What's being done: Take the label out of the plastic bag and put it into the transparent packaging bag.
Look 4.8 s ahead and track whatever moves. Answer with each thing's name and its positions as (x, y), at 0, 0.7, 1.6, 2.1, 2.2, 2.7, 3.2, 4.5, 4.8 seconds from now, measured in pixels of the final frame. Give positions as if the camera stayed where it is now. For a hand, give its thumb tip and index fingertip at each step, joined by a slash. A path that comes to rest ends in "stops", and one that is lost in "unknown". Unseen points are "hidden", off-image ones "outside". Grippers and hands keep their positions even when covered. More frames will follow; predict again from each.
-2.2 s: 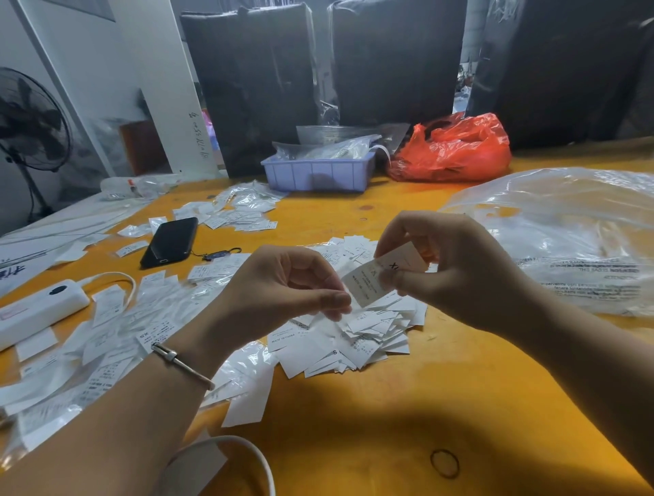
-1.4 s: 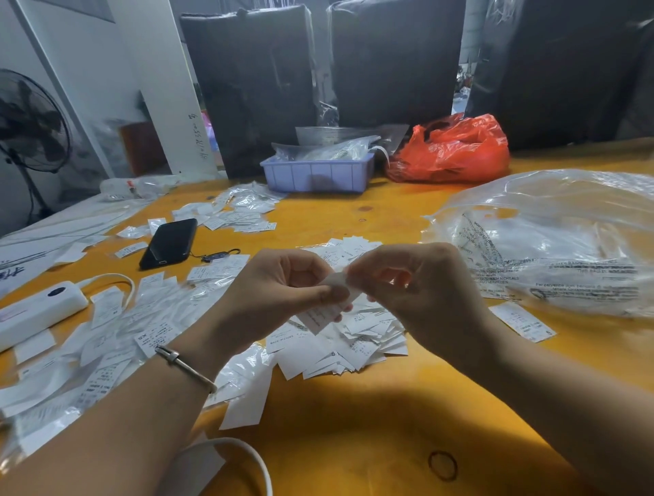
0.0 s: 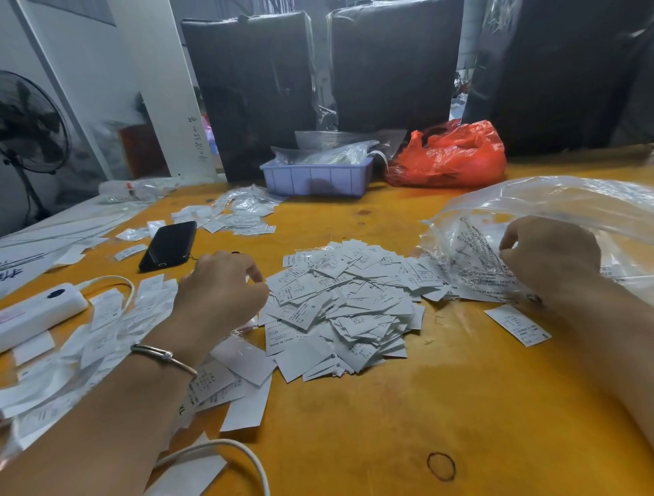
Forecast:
white printed label: hidden hidden hidden hidden hidden (362, 331) (363, 313) (347, 293) (349, 293)
small transparent packaging bag: hidden hidden hidden (342, 279) (345, 275) (309, 260) (320, 266) (336, 282) (339, 270)
left hand: (260, 280)/(264, 276) (303, 284)/(312, 278) (313, 285)/(317, 278) (350, 304)/(350, 286) (338, 290)/(338, 288) (298, 271)/(293, 267) (316, 274)/(316, 261) (336, 284)/(332, 282) (328, 278)/(327, 277)
right hand: (513, 248)/(505, 248) (436, 249)/(432, 243) (447, 246)/(455, 245) (345, 304)/(349, 275) (353, 293)/(358, 260) (349, 339)/(348, 326) (378, 301)/(368, 302) (342, 286)/(342, 288) (351, 281)/(343, 291)

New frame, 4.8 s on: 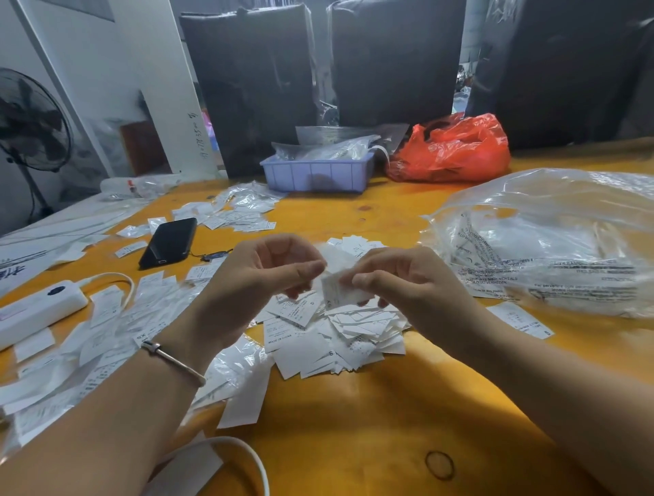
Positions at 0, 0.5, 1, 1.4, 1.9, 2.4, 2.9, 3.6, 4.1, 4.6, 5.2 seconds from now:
white printed label: (346, 289) (353, 293) (388, 234) (388, 234) (376, 241) (369, 259) (352, 281) (332, 292) (329, 309) (318, 311) (294, 294)
small transparent packaging bag: (336, 266) (340, 294) (349, 294) (338, 288) (336, 290) (331, 290) (333, 294) (326, 301) (327, 310) (318, 311) (297, 295)
left hand: (326, 274)/(324, 274) (349, 324)/(339, 321) (331, 298)/(330, 292) (330, 298)/(334, 264) (333, 291)/(335, 279) (329, 288)/(332, 281) (335, 294)/(338, 292) (337, 293)/(342, 288) (344, 304)/(348, 272) (341, 290)/(342, 265) (308, 262)/(308, 256)
right hand: (349, 277)/(341, 288) (341, 286)/(346, 291) (394, 237)/(394, 192) (396, 231)/(394, 187) (385, 238)/(384, 195) (378, 249)/(369, 219) (360, 272)/(351, 245) (357, 282)/(347, 272) (352, 290)/(340, 282) (343, 288)/(334, 287) (478, 246)/(470, 254)

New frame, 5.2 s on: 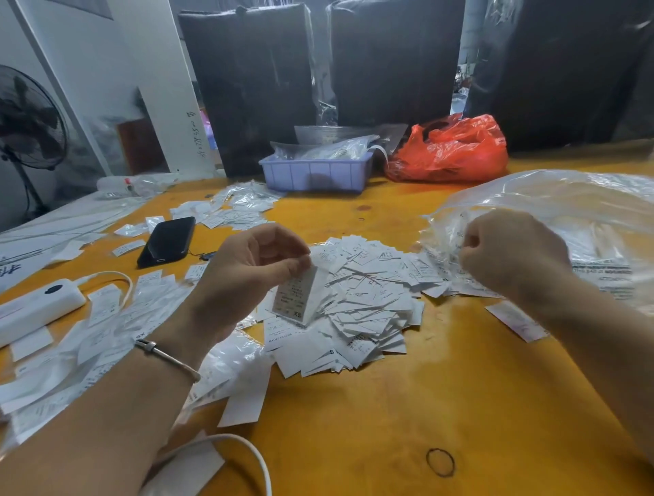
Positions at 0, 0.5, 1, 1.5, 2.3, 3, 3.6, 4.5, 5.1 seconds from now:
white printed label: hidden hidden hidden hidden hidden hidden (379, 306) (365, 283) (372, 307)
small transparent packaging bag: hidden hidden hidden (348, 311) (315, 279) (306, 279) (309, 274) (331, 286) (339, 269)
left hand: (309, 261)/(309, 255) (229, 282)/(246, 290) (253, 276)/(272, 267) (351, 293)/(350, 287) (319, 287)/(315, 262) (302, 266)/(314, 266) (295, 259)/(309, 259) (335, 286)/(340, 262) (323, 266)/(325, 270)
right hand: (478, 246)/(469, 253) (507, 247)/(507, 246) (496, 219)/(487, 229) (355, 292)/(366, 287) (378, 306)/(376, 289) (352, 310)/(352, 304) (354, 295)/(364, 304) (364, 270)/(359, 271) (354, 280)/(357, 287)

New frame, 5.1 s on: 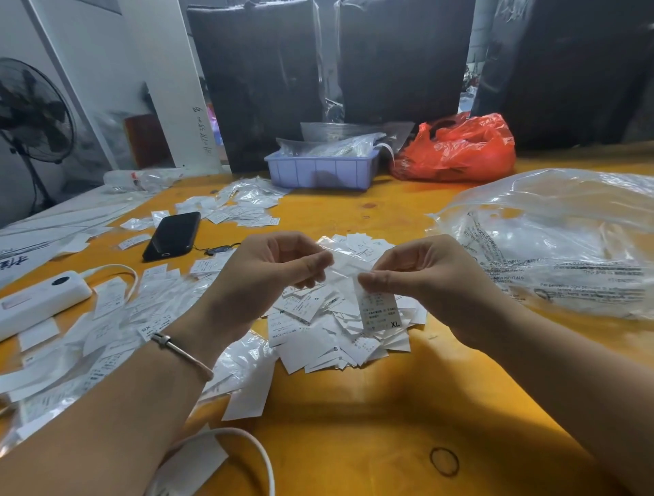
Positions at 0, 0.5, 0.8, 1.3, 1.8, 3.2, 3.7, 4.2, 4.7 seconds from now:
white printed label: (378, 305) (382, 297) (380, 304) (382, 308) (367, 234) (354, 287) (331, 313) (298, 278) hidden
small transparent packaging bag: (345, 266) (349, 280) (352, 299) (352, 304) (347, 299) (342, 304) (330, 313) (298, 280) (245, 293)
left hand: (329, 262)/(331, 267) (345, 286)/(332, 283) (351, 308)/(350, 298) (351, 294)/(352, 294) (351, 296)/(348, 291) (354, 303)/(353, 299) (347, 293)/(349, 290) (304, 245)/(307, 249) (245, 252)/(256, 261)
right hand: (360, 277)/(363, 284) (367, 276)/(372, 280) (349, 291)/(362, 292) (356, 286)/(364, 294) (378, 241)/(386, 171) (357, 282)/(351, 255) (350, 286)/(344, 288) (378, 282)/(374, 261) (349, 307)/(349, 307)

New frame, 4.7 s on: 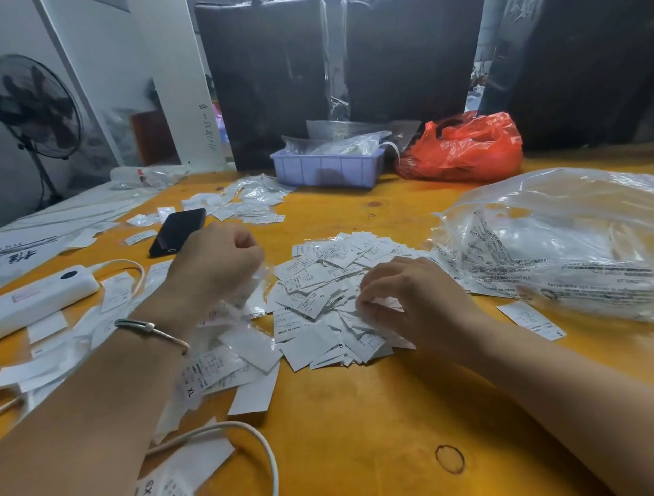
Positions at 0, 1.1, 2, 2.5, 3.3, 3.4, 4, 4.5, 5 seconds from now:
white printed label: (380, 306) (341, 297) (341, 299) (341, 300) (363, 287) (365, 290) (350, 289) (355, 309) (376, 302)
small transparent packaging bag: hidden hidden hidden hidden (376, 265) (374, 266) (361, 273) (350, 287) (342, 256)
left hand: (252, 249)/(263, 257) (341, 282)/(343, 284) (331, 294)/(342, 284) (329, 296)/(342, 285) (350, 293)/(360, 282) (354, 291)/(363, 281) (343, 291)/(349, 287) (351, 277)/(360, 284) (313, 257)/(345, 246)
right hand: (355, 304)/(355, 304) (418, 240)/(418, 253) (524, 231)/(517, 238) (520, 228)/(525, 215) (379, 278)/(379, 236) (368, 278)/(378, 251) (347, 311)/(356, 297) (358, 301)/(366, 312) (373, 299)/(379, 299)

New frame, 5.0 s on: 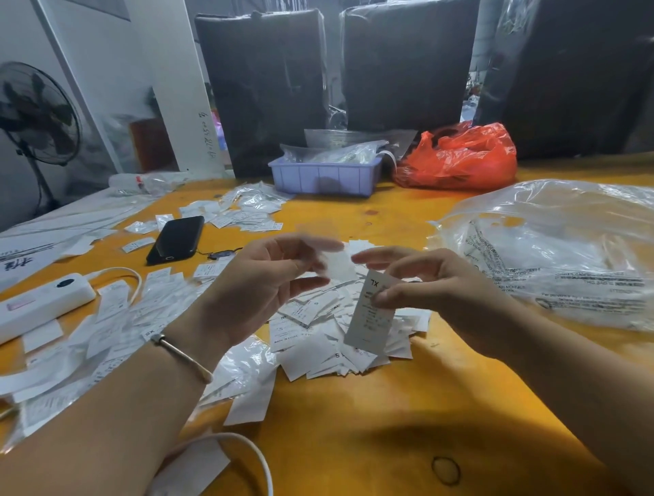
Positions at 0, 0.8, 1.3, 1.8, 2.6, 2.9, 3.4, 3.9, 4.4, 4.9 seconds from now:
white printed label: (372, 312) (394, 286) (382, 226) (380, 259) (355, 287) (335, 314) (255, 297) hidden hidden hidden
small transparent packaging bag: (338, 266) (348, 279) (346, 293) (346, 296) (343, 302) (334, 315) (257, 298) hidden hidden hidden
left hand: (310, 267)/(342, 256) (341, 270)/(342, 273) (351, 285)/(350, 280) (352, 291)/(352, 290) (352, 288)/(352, 293) (354, 291)/(355, 291) (272, 264)/(280, 269) (248, 288)/(262, 284) (322, 297)/(325, 294) (326, 298)/(331, 295)
right hand: (369, 309)/(375, 309) (385, 279)/(376, 273) (397, 236)/(385, 228) (383, 259)/(382, 262) (380, 267)/(376, 243) (364, 284)/(354, 277) (394, 296)/(385, 269) (376, 311)/(373, 296) (393, 283)/(390, 294) (396, 300)/(392, 298)

